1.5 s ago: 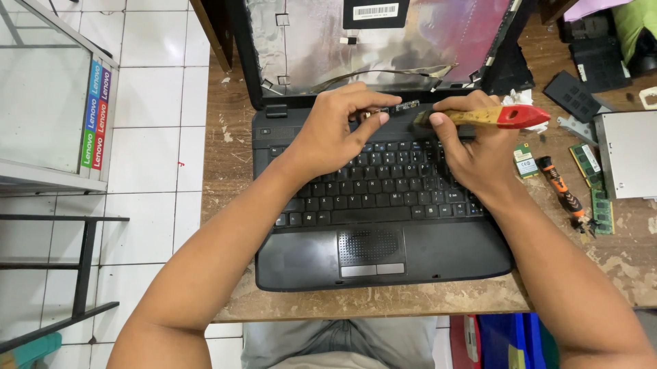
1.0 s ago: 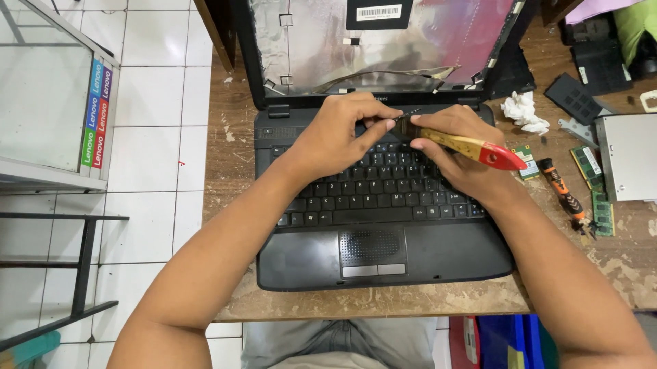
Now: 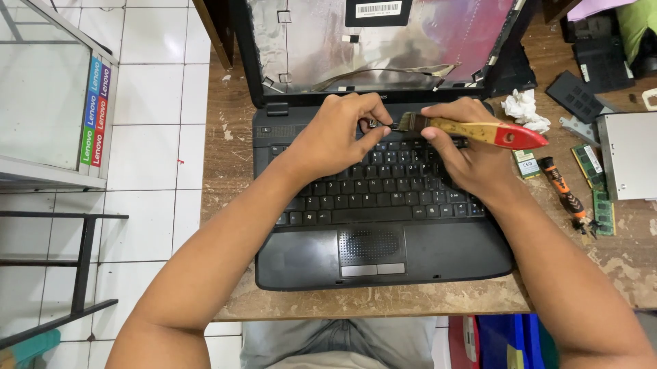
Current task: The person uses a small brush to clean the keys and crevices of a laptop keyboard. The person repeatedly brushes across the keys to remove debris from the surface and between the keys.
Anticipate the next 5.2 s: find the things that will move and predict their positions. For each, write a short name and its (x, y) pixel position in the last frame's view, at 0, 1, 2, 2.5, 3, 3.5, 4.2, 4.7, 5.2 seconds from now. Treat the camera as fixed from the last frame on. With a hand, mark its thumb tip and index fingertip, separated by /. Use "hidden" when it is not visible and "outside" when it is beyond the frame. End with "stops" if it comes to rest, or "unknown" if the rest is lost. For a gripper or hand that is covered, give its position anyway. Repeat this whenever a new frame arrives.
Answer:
small paintbrush with red-tipped wooden handle: (474, 131) (465, 128) (465, 136) (464, 130) (469, 133) (461, 131) (461, 136) (473, 125) (469, 128)
right hand: (422, 128)/(422, 113) (417, 125)/(417, 114) (417, 130)/(418, 119) (423, 126)/(422, 123) (422, 126)/(421, 119) (421, 126)/(421, 119) (419, 128)/(418, 122) (431, 118)/(425, 111) (424, 123)/(420, 116)

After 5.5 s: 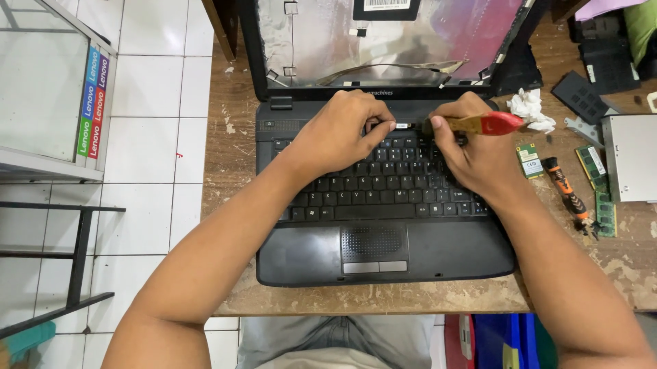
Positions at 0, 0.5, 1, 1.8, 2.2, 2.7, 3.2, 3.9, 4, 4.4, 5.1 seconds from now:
small paintbrush with red-tipped wooden handle: (472, 124) (465, 137) (475, 118) (466, 126) (460, 131) (464, 124) (470, 122) (473, 125) (472, 129) (475, 142) (461, 147)
left hand: (388, 125)/(389, 128) (388, 123)/(387, 129) (390, 119)/(386, 130) (389, 118)/(388, 125) (388, 121)/(390, 128) (386, 123)/(389, 127) (389, 123)/(391, 128) (394, 133)/(391, 134) (394, 133)/(390, 134) (388, 121)/(391, 118) (390, 112)/(391, 99)
right hand: (431, 119)/(426, 115) (419, 127)/(417, 117) (430, 112)/(427, 103) (423, 119)/(423, 110) (418, 123)/(417, 113) (424, 116)/(426, 106) (427, 114)/(426, 103) (424, 120)/(423, 108) (424, 122)/(422, 110) (427, 133)/(421, 121) (418, 142)/(416, 129)

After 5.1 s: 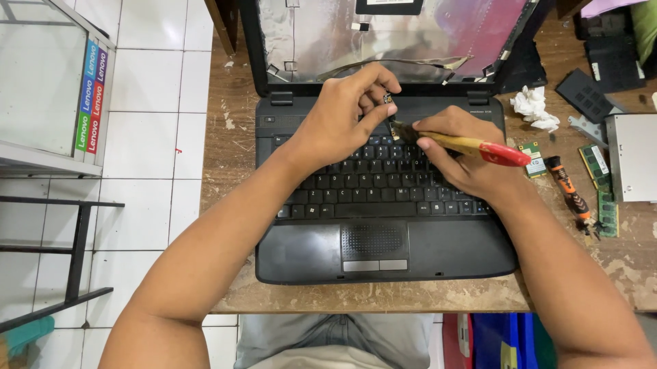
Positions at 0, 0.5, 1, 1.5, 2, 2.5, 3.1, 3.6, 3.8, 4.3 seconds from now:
small paintbrush with red-tipped wooden handle: (465, 145) (469, 139) (484, 134) (474, 134) (489, 129) (474, 125) (464, 133) (477, 119) (482, 131) (469, 128)
small narrow circuit board strip: (392, 118) (395, 113) (396, 112) (398, 113) (402, 111) (403, 115) (403, 113) (397, 130) (396, 129) (392, 127)
left hand: (393, 109)/(395, 95) (397, 105)/(395, 91) (399, 105)/(400, 95) (396, 103)/(397, 101) (391, 106)/(399, 109) (389, 124)/(398, 116) (391, 135)/(407, 105) (391, 132)/(391, 126) stops
right hand: (422, 140)/(419, 127) (428, 134)/(426, 129) (438, 122)/(438, 114) (428, 129)/(427, 119) (441, 116)/(436, 103) (427, 118)/(426, 106) (420, 132)/(419, 115) (430, 125)/(433, 118) (429, 133)/(430, 116) (424, 129)/(425, 116)

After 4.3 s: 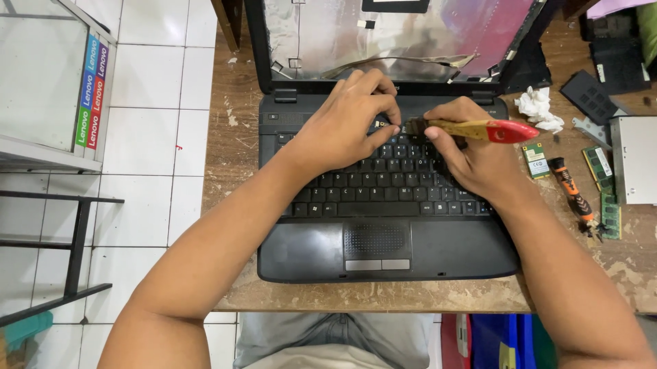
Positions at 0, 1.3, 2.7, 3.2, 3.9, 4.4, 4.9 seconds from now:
right hand: (430, 129)/(431, 116) (428, 123)/(426, 113) (421, 122)/(421, 106) (421, 121)/(422, 109) (424, 125)/(422, 110) (427, 118)/(426, 104) (425, 125)/(423, 113)

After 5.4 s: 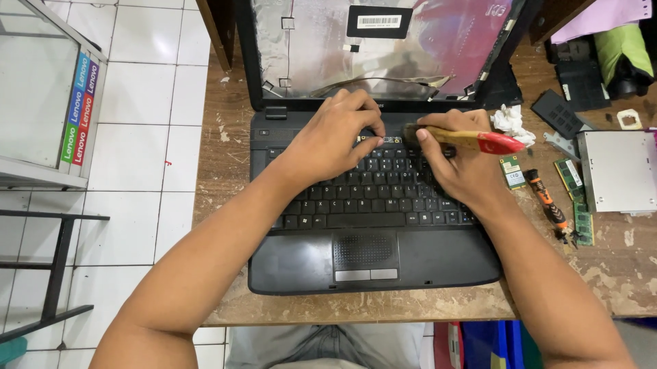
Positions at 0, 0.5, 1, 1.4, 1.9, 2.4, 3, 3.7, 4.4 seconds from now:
small paintbrush with red-tipped wooden handle: (466, 138) (455, 148) (458, 141) (454, 135) (444, 141) (451, 140) (455, 137) (449, 134) (461, 130)
small narrow circuit board strip: (383, 139) (382, 139) (383, 141) (385, 147) (385, 153) (388, 152) (389, 151) (389, 148) (386, 139)
right hand: (418, 135)/(414, 125) (408, 142)/(404, 127) (408, 145)/(410, 126) (405, 151)/(416, 141) (398, 155)/(418, 151) (403, 148)/(423, 144) (404, 152)/(420, 146) (405, 145)/(415, 126) (409, 137)/(419, 118)

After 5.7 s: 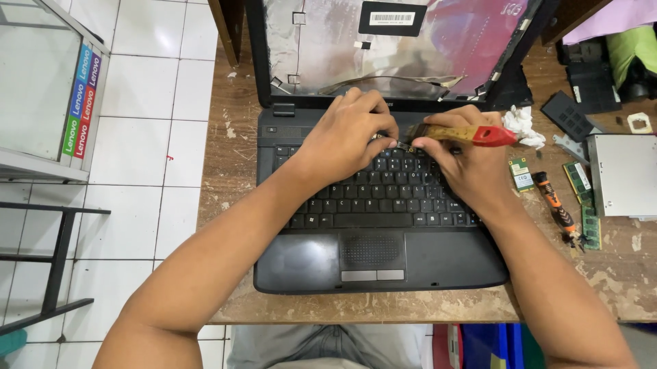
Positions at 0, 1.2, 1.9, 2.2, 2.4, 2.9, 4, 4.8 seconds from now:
small paintbrush with red-tipped wooden handle: (463, 134) (462, 134) (462, 138) (461, 133) (464, 130) (462, 135) (460, 130) (457, 147)
right hand: (413, 139)/(427, 124) (417, 135)/(429, 121) (415, 146)/(421, 131) (415, 140)/(427, 144) (420, 134)/(434, 141) (418, 138)/(428, 135) (417, 133)/(425, 131) (412, 143)/(414, 134)

